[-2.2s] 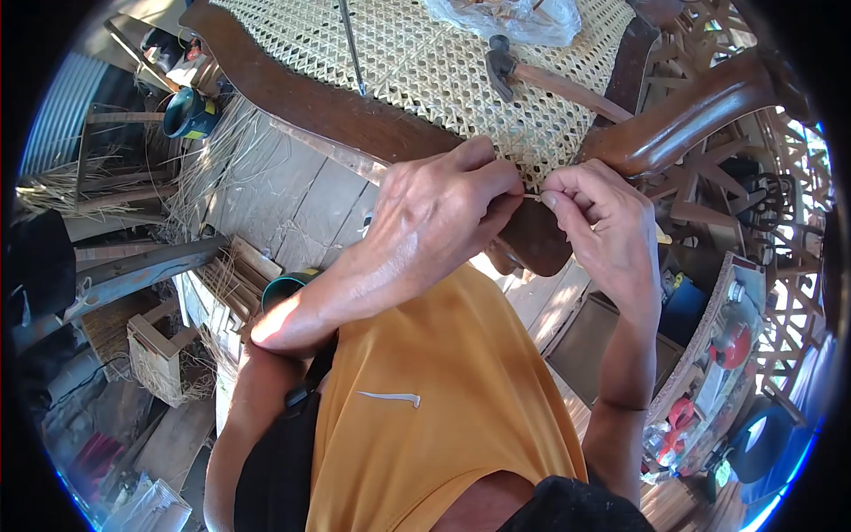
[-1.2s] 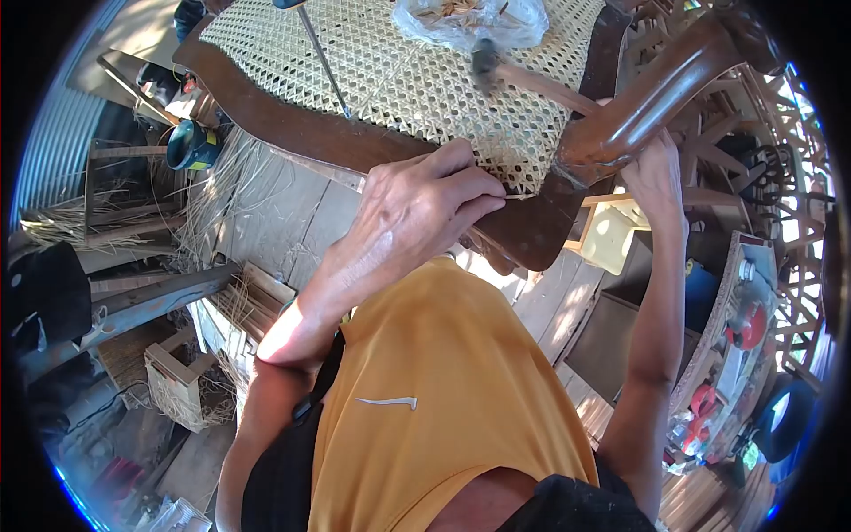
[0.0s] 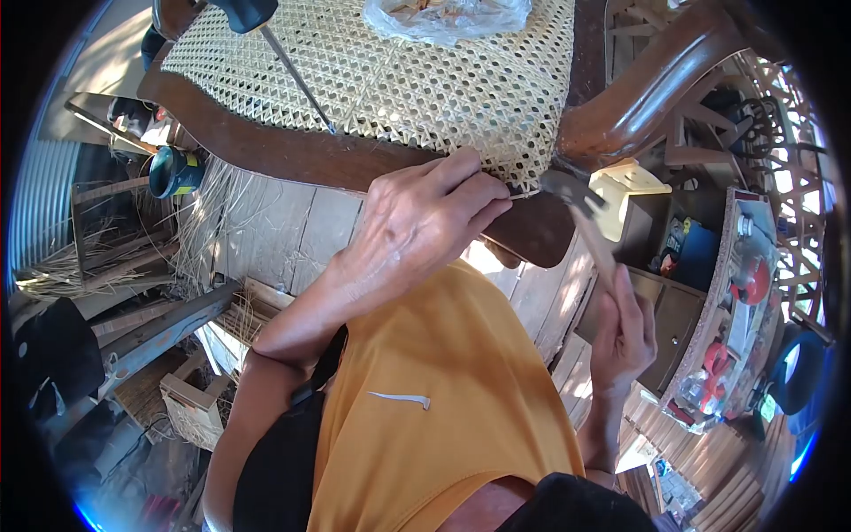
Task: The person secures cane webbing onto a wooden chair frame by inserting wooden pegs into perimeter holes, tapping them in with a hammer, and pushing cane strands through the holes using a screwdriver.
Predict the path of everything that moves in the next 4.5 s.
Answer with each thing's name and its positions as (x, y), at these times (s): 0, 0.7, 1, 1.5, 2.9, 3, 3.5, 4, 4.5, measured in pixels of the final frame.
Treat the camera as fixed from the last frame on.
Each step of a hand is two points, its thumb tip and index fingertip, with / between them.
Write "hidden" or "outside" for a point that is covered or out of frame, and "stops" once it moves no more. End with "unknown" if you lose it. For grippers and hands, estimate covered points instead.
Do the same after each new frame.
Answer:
claw hammer with wooden handle: (597, 246) (592, 248) (618, 240) (641, 248) (643, 233) (639, 233) (595, 241) (589, 233) (590, 229)
long thin cane strip: (520, 197) (520, 213) (520, 213) (520, 213) (520, 213) (520, 213) (522, 202) (512, 190) (505, 183)
small wooden peg: hidden hidden (523, 167) (541, 178) (540, 165) hidden hidden hidden hidden
left hand: (497, 206)/(495, 193) (469, 161)/(487, 122) (510, 170)/(516, 161) (524, 178)/(528, 171) (523, 169)/(523, 156) (505, 148)/(511, 130) (502, 208)/(490, 187) (478, 178)/(464, 162) (473, 163)/(461, 154)
right hand: (610, 299)/(624, 270) (598, 291)/(615, 263) (614, 286)/(633, 258) (629, 296)/(654, 268) (648, 290)/(672, 253) (641, 286)/(665, 253) (609, 282)/(623, 253) (606, 275)/(620, 246) (612, 272)/(617, 243)

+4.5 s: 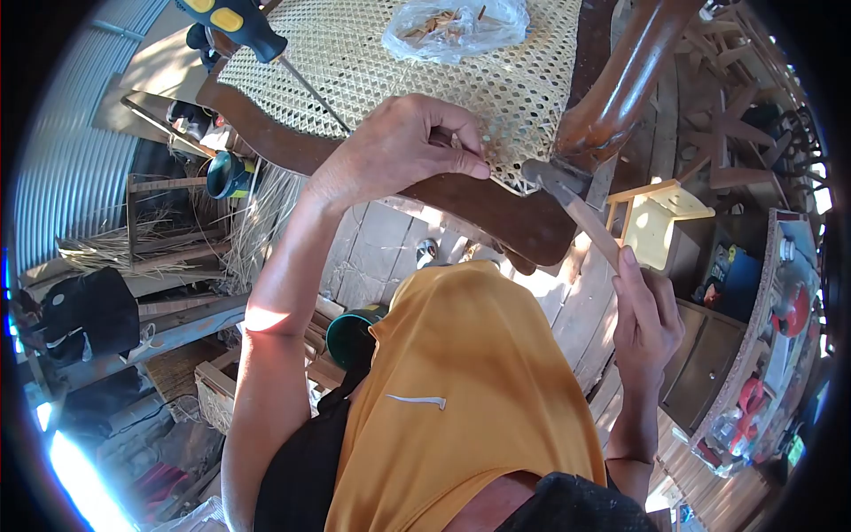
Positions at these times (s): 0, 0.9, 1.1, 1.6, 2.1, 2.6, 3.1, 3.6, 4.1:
claw hammer with wooden handle: (594, 230) (546, 157) (535, 143) (497, 127) stops
long thin cane strip: (497, 181) (486, 169) (498, 170) (413, 162) (277, 127) (342, 130) (381, 133) stops
clear plastic bag of wooden pegs: (453, 28) (453, 28) (453, 28) (453, 28) (453, 28) (453, 28) (432, 29) (420, 37) (417, 48)
left hand: (475, 166)/(465, 158) (461, 155)/(449, 138) (465, 153)/(454, 136) (316, 162)/(314, 134) outside (234, 120)/(242, 97) (244, 96)/(249, 82) (380, 66)/(397, 64) (382, 38)/(389, 26)
right hand: (621, 278)/(621, 244) (584, 213)/(578, 173) (572, 198)/(564, 158) (384, 190)/(376, 141) (412, 7)/outside (417, 35)/(427, 34) (459, 31)/(467, 29) (434, 24)/(450, 13) (423, 39)/(429, 33)

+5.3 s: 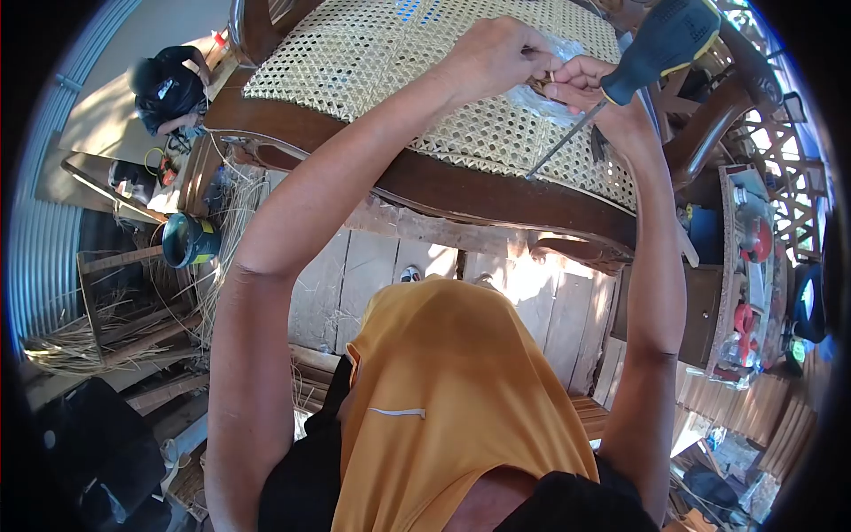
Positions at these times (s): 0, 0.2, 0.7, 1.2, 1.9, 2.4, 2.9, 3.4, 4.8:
long thin cane strip: (465, 165) (465, 165) (465, 165) (465, 165) (465, 165) (465, 165) (465, 165) (465, 165) (465, 184)
short cane piece: (551, 77) hidden hidden hidden (625, 244) (637, 256) (636, 250) (641, 248) (641, 217)
left hand: (550, 66)/(548, 59) (545, 67)/(536, 65) (539, 73)/(529, 68) (521, 7)/(534, 12) (622, 258)/(636, 226) (622, 264)/(640, 239) (632, 266)/(646, 235) (627, 262)/(643, 235) (627, 222)/(631, 211)
right hand: (561, 95)/(556, 87) (559, 91)/(557, 86) (571, 80)/(571, 71) (580, 87)/(575, 77) (645, 241)/(658, 231) (643, 260)/(660, 250) (644, 251)/(661, 243) (652, 248)/(657, 231) (648, 215)/(651, 210)

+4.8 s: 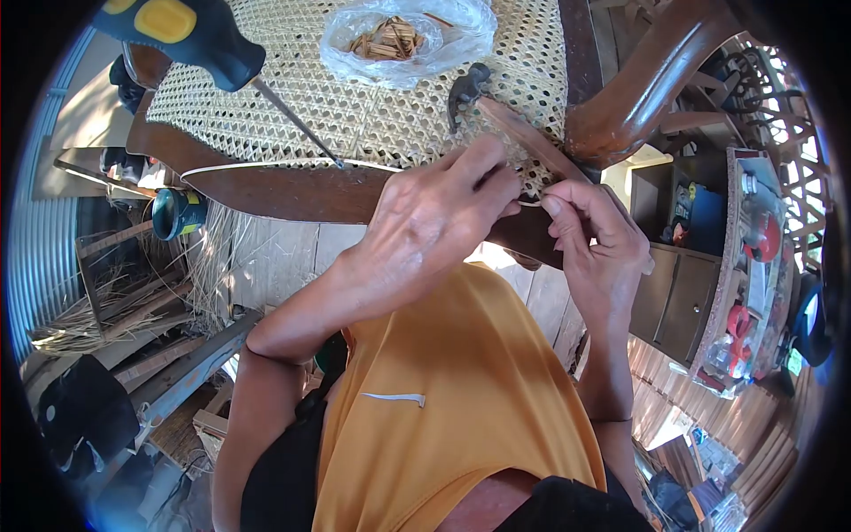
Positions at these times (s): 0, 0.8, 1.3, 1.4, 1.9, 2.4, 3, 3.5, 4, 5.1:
claw hammer with wooden handle: (539, 145) (539, 145) (539, 145) (539, 145) (539, 145) (580, 155) (605, 244) (588, 242) (623, 269) (601, 245)
long thin cane strip: (348, 162) (343, 138) (257, 167) (251, 167) (287, 167) (283, 168) (288, 164) (287, 165) (284, 168) (278, 168)
left hand: (502, 211)/(504, 196) (498, 187)/(512, 177) (493, 184)/(518, 170) (486, 183)/(516, 169) (477, 187)/(510, 174) (479, 182)/(500, 176) (482, 181)/(495, 173) (485, 176)/(496, 170) (479, 171)/(496, 167) (470, 168)/(490, 168)
right hand: (549, 201)/(554, 193) (547, 203)/(552, 193) (548, 196)/(554, 188) (547, 197)/(554, 189) (539, 214)/(536, 188) (614, 224)/(623, 190) (619, 314)/(631, 277) (616, 311)/(626, 275) (623, 312)/(642, 284) (611, 300)/(627, 270)

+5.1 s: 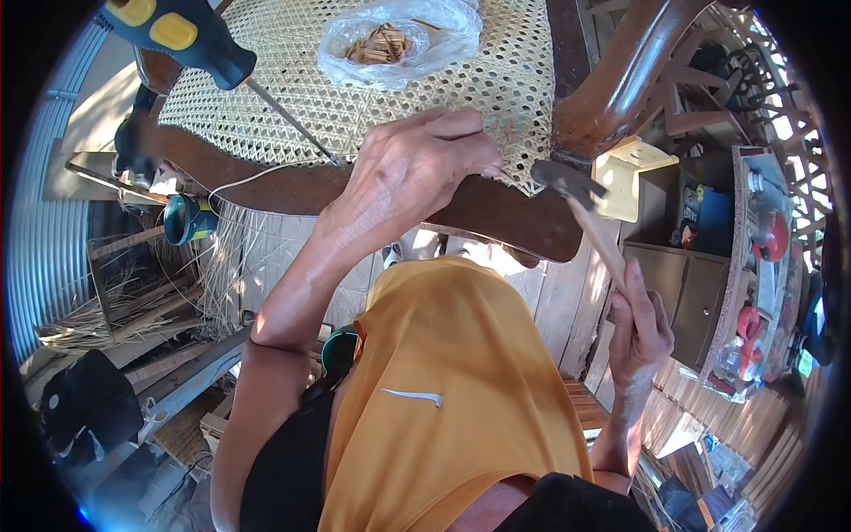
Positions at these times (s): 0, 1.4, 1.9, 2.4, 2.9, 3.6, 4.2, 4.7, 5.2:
claw hammer with wooden handle: (600, 239) (596, 230) (623, 192) (616, 172) (658, 154) (649, 180) (613, 176) (636, 156) (548, 148)
left hand: (463, 163)/(481, 162) (455, 161)/(460, 151) (413, 155)/(426, 104) (559, 261)/(574, 223) (522, 187)/(527, 168) (515, 175)/(521, 162) (519, 179)/(522, 163) (499, 164)/(505, 153) (384, 163)/(404, 125)
right hand: (612, 294)/(625, 261) (611, 281)/(623, 247) (608, 270)/(628, 228) (539, 280)/(570, 251) (650, 236)/(636, 204) (670, 238)/(675, 196) (661, 239)/(657, 189) (665, 220)/(668, 171) (592, 207)/(579, 165)

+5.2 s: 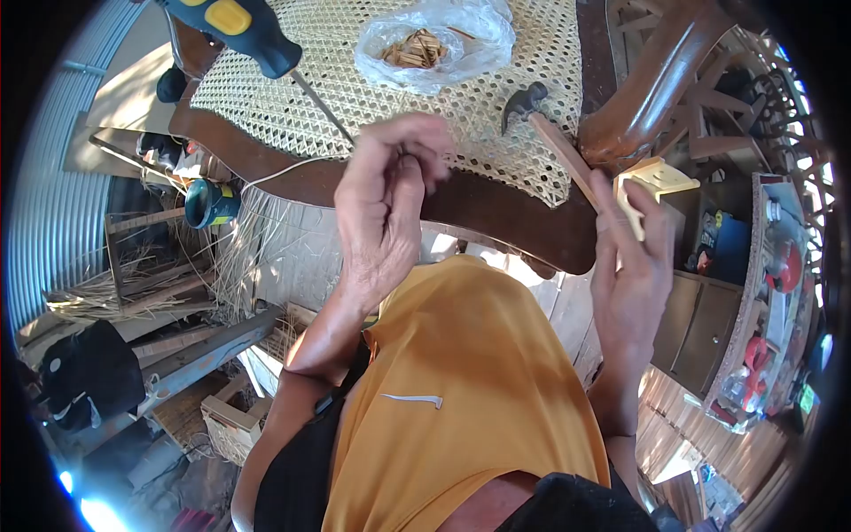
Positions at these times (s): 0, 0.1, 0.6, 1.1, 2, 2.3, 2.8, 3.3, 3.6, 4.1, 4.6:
claw hammer with wooden handle: (572, 162) (506, 123) stops
clear plastic bag of wooden pegs: (433, 45) (433, 45) (433, 45) (433, 45) (422, 55) (423, 56) (430, 48) (424, 63) (429, 25) stops
short cane piece: hidden hidden hidden hidden hidden hidden hidden hidden (480, 31) (466, 54) (440, 71)
left hand: (415, 164)/(436, 129) (435, 166)/(461, 151) (468, 185)/(482, 170) (439, 180)/(455, 166) (391, 39)/(387, 25) (408, 40)/(406, 30) (414, 42)/(417, 8) (443, 53)/(450, 29) (461, 48)/(473, 30) (424, 73)/(438, 44) (433, 83)/(439, 74)
right hand: (611, 222)/(601, 180) (618, 201)/(616, 160) (440, 40)/(455, 44) (423, 39)/(426, 30) (416, 22)/(417, 14) (428, 25)/(423, 16) (426, 24)/(448, 8) (459, 32)/(502, 31) (490, 38)/(512, 31) (473, 62)/(482, 47) (455, 79)/(457, 68)

